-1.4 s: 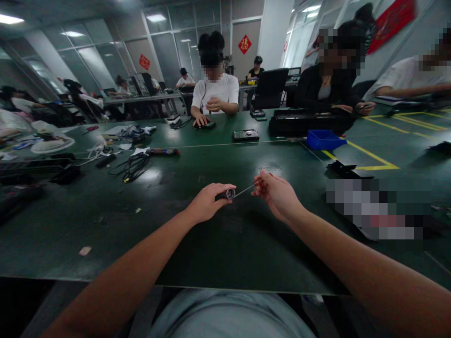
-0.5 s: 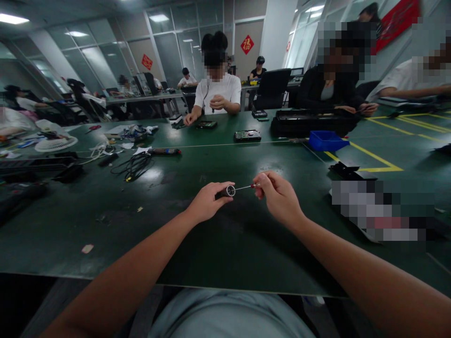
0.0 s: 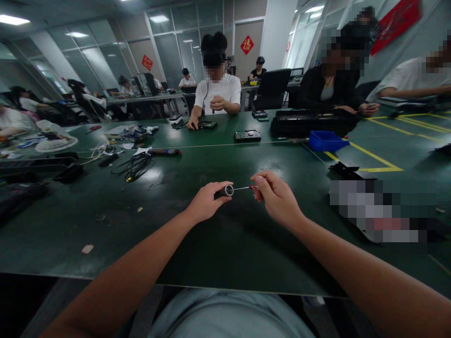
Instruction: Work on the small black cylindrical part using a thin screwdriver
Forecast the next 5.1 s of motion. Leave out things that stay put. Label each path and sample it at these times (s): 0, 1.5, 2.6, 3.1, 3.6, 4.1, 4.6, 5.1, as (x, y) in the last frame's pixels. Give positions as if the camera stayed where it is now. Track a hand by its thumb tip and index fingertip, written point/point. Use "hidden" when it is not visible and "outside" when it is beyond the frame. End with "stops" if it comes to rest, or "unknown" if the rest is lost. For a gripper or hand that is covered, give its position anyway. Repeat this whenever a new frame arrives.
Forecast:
right hand: (256, 178)/(251, 182) (255, 181)/(252, 180) (255, 183)/(251, 183) (253, 182)/(252, 182) (256, 177)/(253, 179) (261, 169)/(258, 179) (260, 171)/(255, 177) (253, 178)/(255, 183)

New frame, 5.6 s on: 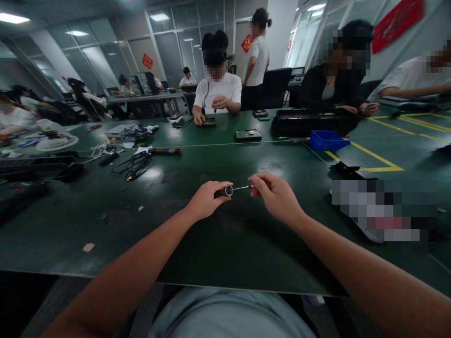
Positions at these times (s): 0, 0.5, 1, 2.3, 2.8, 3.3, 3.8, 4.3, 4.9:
right hand: (253, 178)/(248, 182) (255, 179)/(247, 178) (253, 182)/(249, 178) (257, 174)/(252, 178) (261, 169)/(258, 177) (258, 173)/(254, 179) (258, 176)/(254, 180) (252, 177)/(254, 184) (253, 180)/(248, 183)

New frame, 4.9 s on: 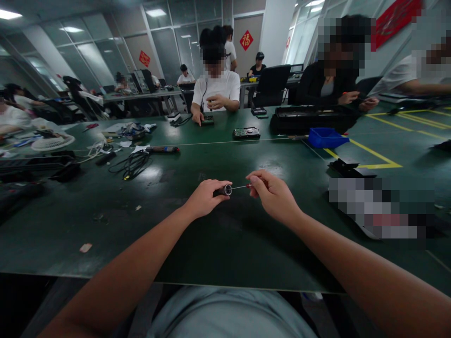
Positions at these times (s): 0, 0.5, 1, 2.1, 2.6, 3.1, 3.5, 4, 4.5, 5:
right hand: (251, 178)/(246, 181) (250, 181)/(247, 181) (250, 180)/(248, 183) (259, 167)/(255, 177) (258, 170)/(254, 175) (252, 179)/(249, 181) (253, 176)/(247, 180) (257, 169)/(252, 174) (261, 167)/(256, 173) (254, 178)/(251, 179)

